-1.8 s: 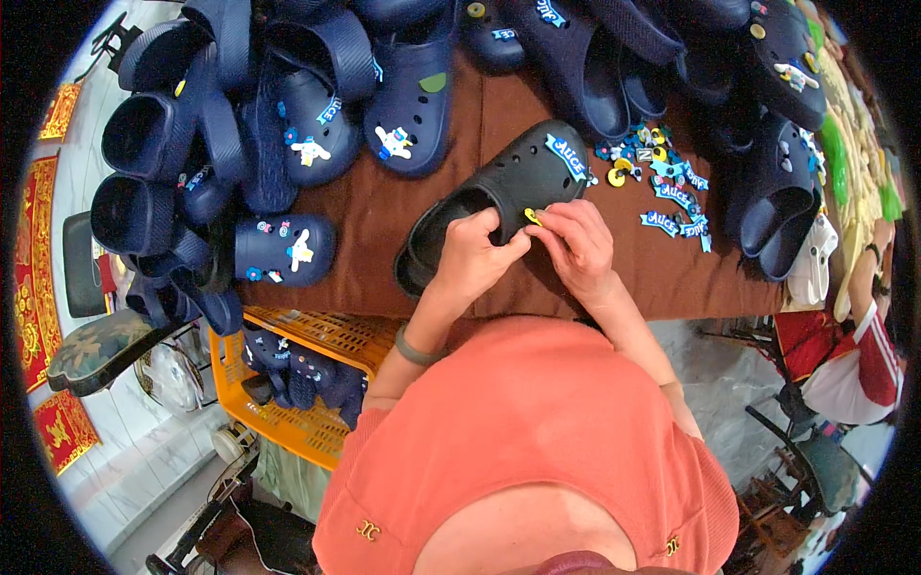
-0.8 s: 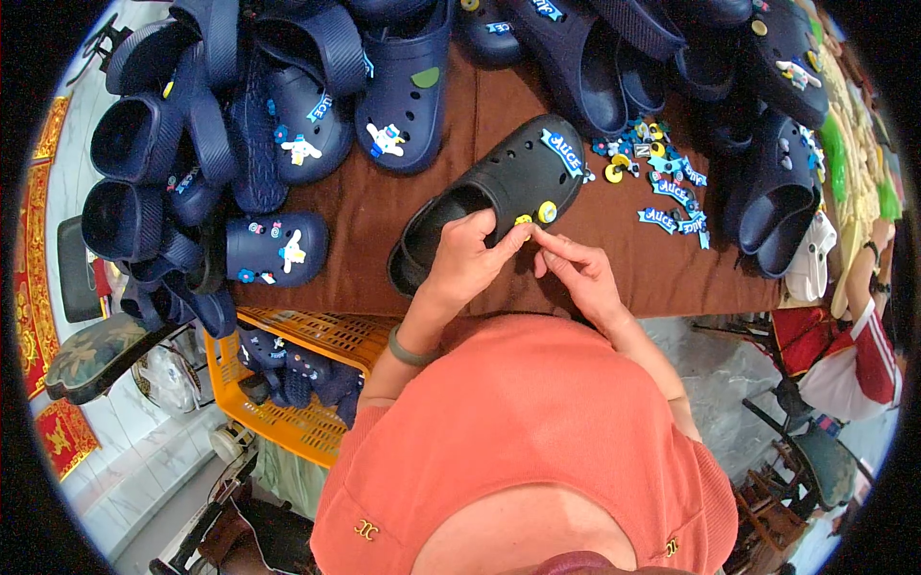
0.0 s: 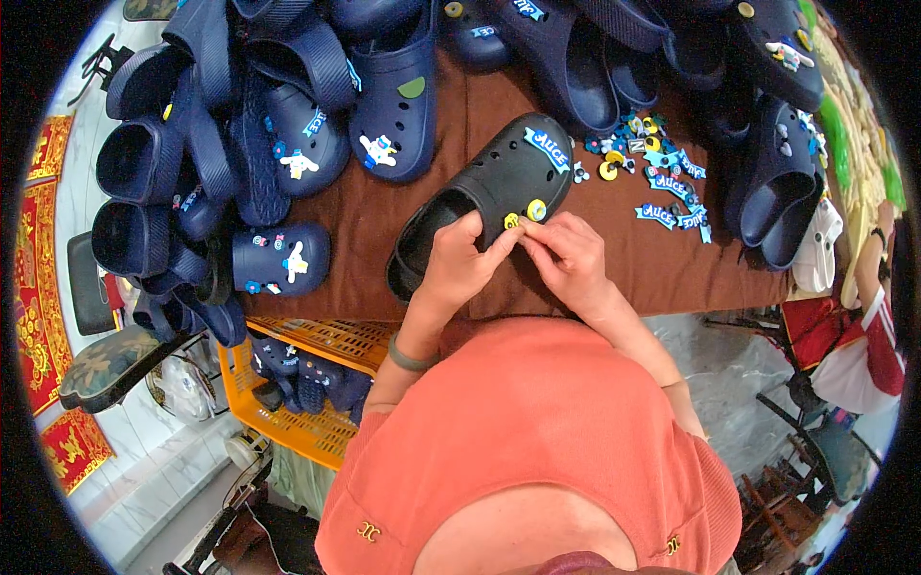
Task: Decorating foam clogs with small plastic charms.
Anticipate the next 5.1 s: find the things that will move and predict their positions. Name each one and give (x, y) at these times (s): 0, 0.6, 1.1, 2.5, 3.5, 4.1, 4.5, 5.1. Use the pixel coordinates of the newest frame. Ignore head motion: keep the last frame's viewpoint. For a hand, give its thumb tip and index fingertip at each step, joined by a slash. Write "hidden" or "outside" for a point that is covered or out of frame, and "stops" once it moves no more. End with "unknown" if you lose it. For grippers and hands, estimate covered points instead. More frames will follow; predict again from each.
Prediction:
black foam clog: (484, 198) (482, 197) (481, 197) (494, 240) (488, 249) stops
yellow and black charm: (511, 221) (507, 217) (503, 215) (518, 277) stops
blue flower charm: hidden hidden hidden hidden (532, 196) (533, 182) (539, 190) (559, 185)
left hand: (508, 232)/(500, 211) (513, 225)/(493, 221) (507, 221)/(491, 214) (526, 231)/(540, 219) (526, 235)/(538, 221) (526, 241)/(536, 222) stops
right hand: (526, 240)/(524, 223) (521, 239)/(519, 215) (519, 240)/(515, 216) (621, 167)/(619, 157) (535, 190)/(534, 183) (545, 188)/(545, 173) (553, 192)/(550, 181) (568, 197)/(571, 186)

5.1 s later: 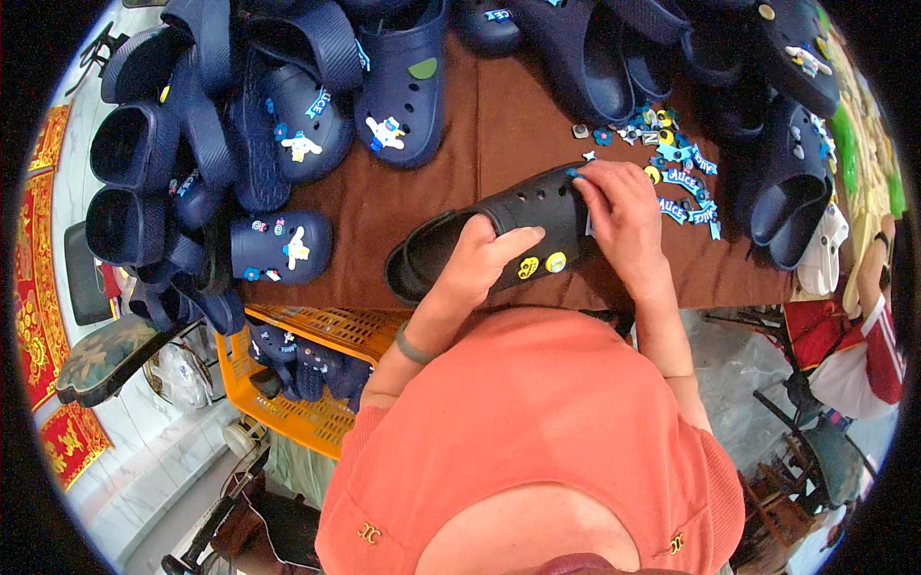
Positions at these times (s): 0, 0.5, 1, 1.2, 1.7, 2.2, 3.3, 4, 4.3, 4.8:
blue flower charm: (573, 174) (559, 187) (562, 190) (564, 191) (567, 190) (563, 191) hidden hidden hidden hidden
small gray-white charm: (580, 131) (580, 131) (580, 131) (580, 131) (580, 131) (580, 131) (527, 189) (524, 195) (521, 201) (514, 196)
left hand: (541, 233)/(553, 214) (541, 233)/(552, 211) (540, 234)/(553, 211) (541, 234)/(549, 212) (540, 232)/(553, 213) (536, 234)/(546, 214) (542, 234)/(549, 212) (540, 234)/(547, 213) (541, 240)/(547, 217) (529, 230)/(534, 220)
right hand: (581, 187)/(584, 176) (576, 210)/(571, 187) (586, 207)/(576, 196) (580, 218)/(576, 201) (631, 192)/(633, 168) (612, 177)/(606, 156) (533, 185)/(524, 181) (551, 217)/(532, 189) (549, 223)/(532, 199) (533, 214)/(522, 193)

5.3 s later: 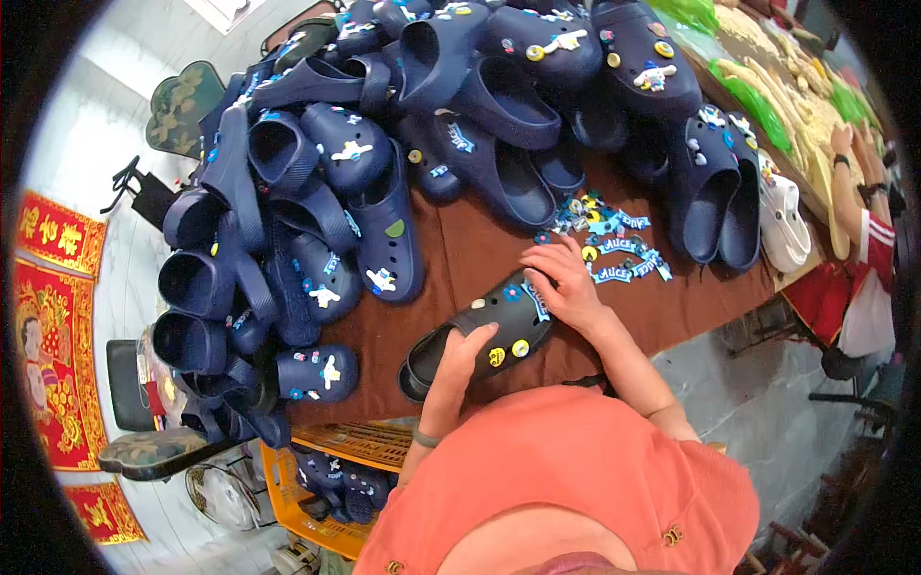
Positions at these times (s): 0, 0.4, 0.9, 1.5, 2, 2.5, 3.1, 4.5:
black foam clog: (478, 333) (482, 334) (459, 202) (712, 180) (735, 117) (717, 150) stops
navy foam clog: (199, 280) (199, 280) (199, 280) (199, 280) (199, 280) (191, 273) (193, 278) (475, 321)
yellow and black charm: (497, 356) (487, 354) (411, 228) (737, 205) hidden hidden hidden hidden
blue flower charm: (511, 293) (505, 295) (609, 210) (726, 105) hidden hidden hidden hidden
white cartoon puppy charm: hidden hidden hidden hidden hidden hidden (130, 268) (539, 282)
small pink bow charm: hidden hidden hidden hidden hidden hidden (175, 244) (511, 278)
round yellow charm: hidden hidden hidden hidden hidden hidden (161, 235) (521, 332)
left hand: (490, 324)/(497, 309) (491, 374)/(490, 348) (425, 245)/(422, 210) (643, 277)/(653, 232) (424, 265)/(421, 256) (225, 289)/(224, 300) (257, 299)/(233, 290) (482, 305)/(499, 304)
right hand: (529, 273)/(527, 263) (536, 266)/(533, 260) (521, 297)/(536, 229) (645, 272)/(713, 238) (775, 151)/(767, 141) (576, 226)/(569, 218) (544, 260)/(542, 256) (547, 308)/(516, 265)

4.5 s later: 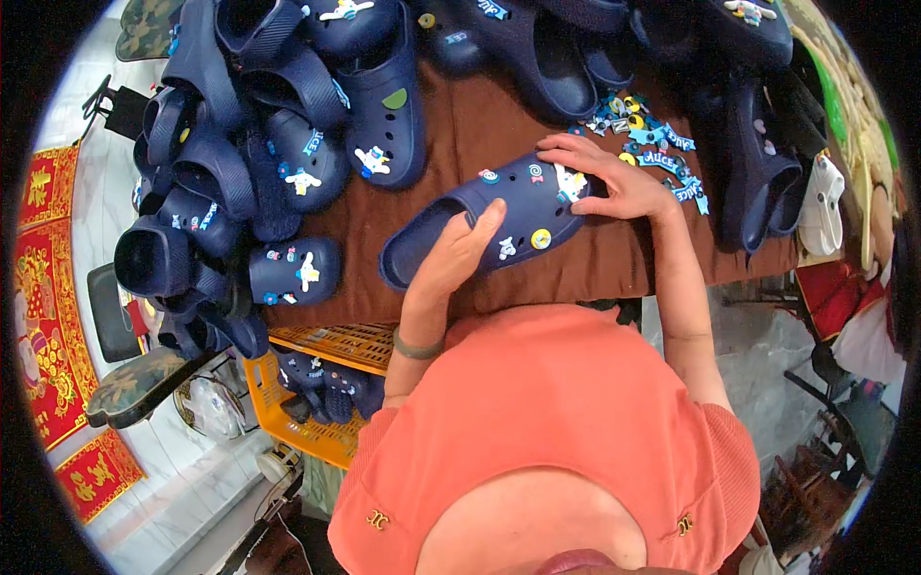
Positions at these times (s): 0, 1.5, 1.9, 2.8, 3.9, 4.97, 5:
white cartoon puppy charm: (570, 183) hidden hidden hidden (525, 143) stops
right hand: (573, 214)/(543, 158) (533, 211)/(521, 164) (525, 186)/(519, 168) (518, 165)/(516, 157) (485, 176)/(488, 169) (492, 192)/(507, 185) (493, 190)/(507, 183)

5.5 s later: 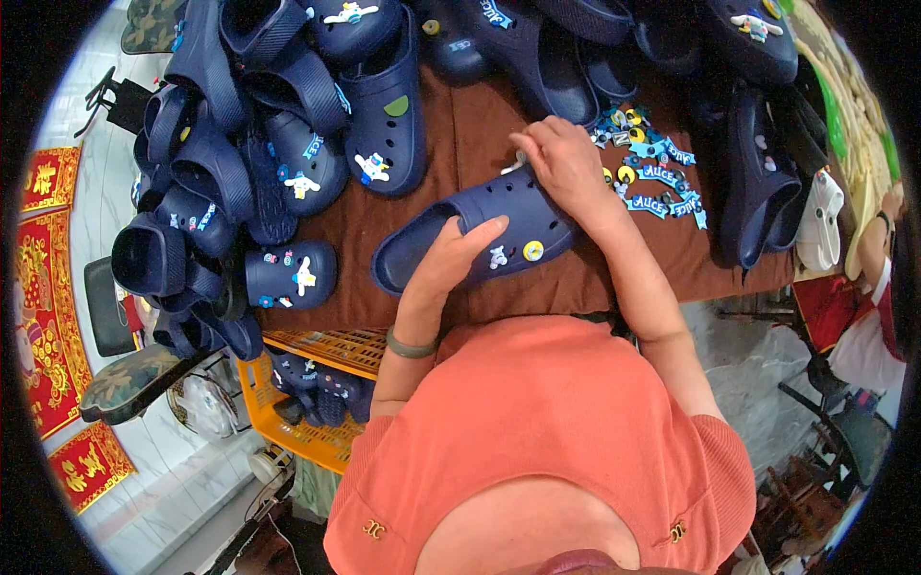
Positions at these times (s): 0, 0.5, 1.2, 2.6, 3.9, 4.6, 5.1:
navy foam clog: (482, 230) (480, 226) (492, 211) (479, 209) (469, 193) (469, 191) (479, 190)
round yellow charm: (532, 250) (537, 233) (514, 201) hidden hidden hidden hidden
small gray bear charm: (498, 257) (502, 242) (479, 232) (482, 225) hidden hidden hidden
left hand: (505, 221)/(512, 207) (500, 196)/(511, 188) (481, 193)/(485, 180) (475, 187)/(487, 180) (462, 155)/(465, 157) (454, 150)/(464, 152) (461, 155)/(467, 156)
right hand: (518, 140)/(528, 140) (544, 254)/(517, 170) (492, 194)/(504, 168) (472, 243)/(484, 212) (461, 213)/(476, 192) (470, 223)/(472, 199) (466, 238)/(481, 227)

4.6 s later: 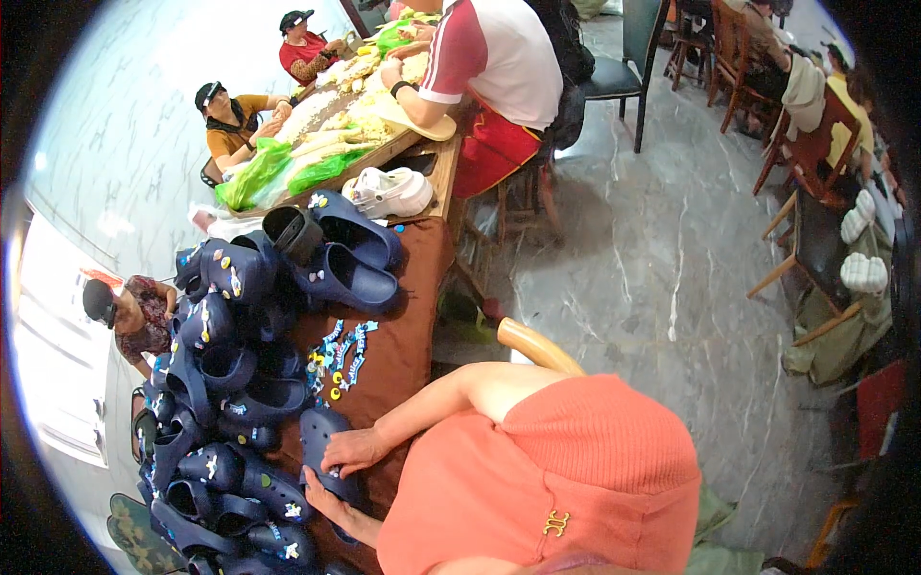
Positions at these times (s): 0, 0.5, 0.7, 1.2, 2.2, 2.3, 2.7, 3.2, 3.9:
navy foam clog: (331, 471) (332, 466) (330, 476) (332, 476) (360, 490) (361, 489) (359, 489) stops
white cartoon puppy charm: (310, 440) (310, 440) (310, 440) (310, 440) (310, 440) (313, 438) (309, 429) (357, 430) (359, 432)
small gray bear charm: hidden hidden hidden (290, 405) hidden hidden hidden (312, 427) (312, 427)
left hand: (303, 467)/(315, 462) (308, 465)/(317, 462) (309, 476)/(319, 470) (307, 466)/(322, 452) (345, 482)/(362, 473) stops
right hand: (345, 480)/(329, 473) (354, 487)/(348, 476) (354, 495)/(351, 486) (292, 410)/(293, 403) (313, 425)/(307, 419) (309, 425)/(299, 420) (313, 423)/(305, 423) (362, 422)/(349, 430) (357, 436)/(332, 430)

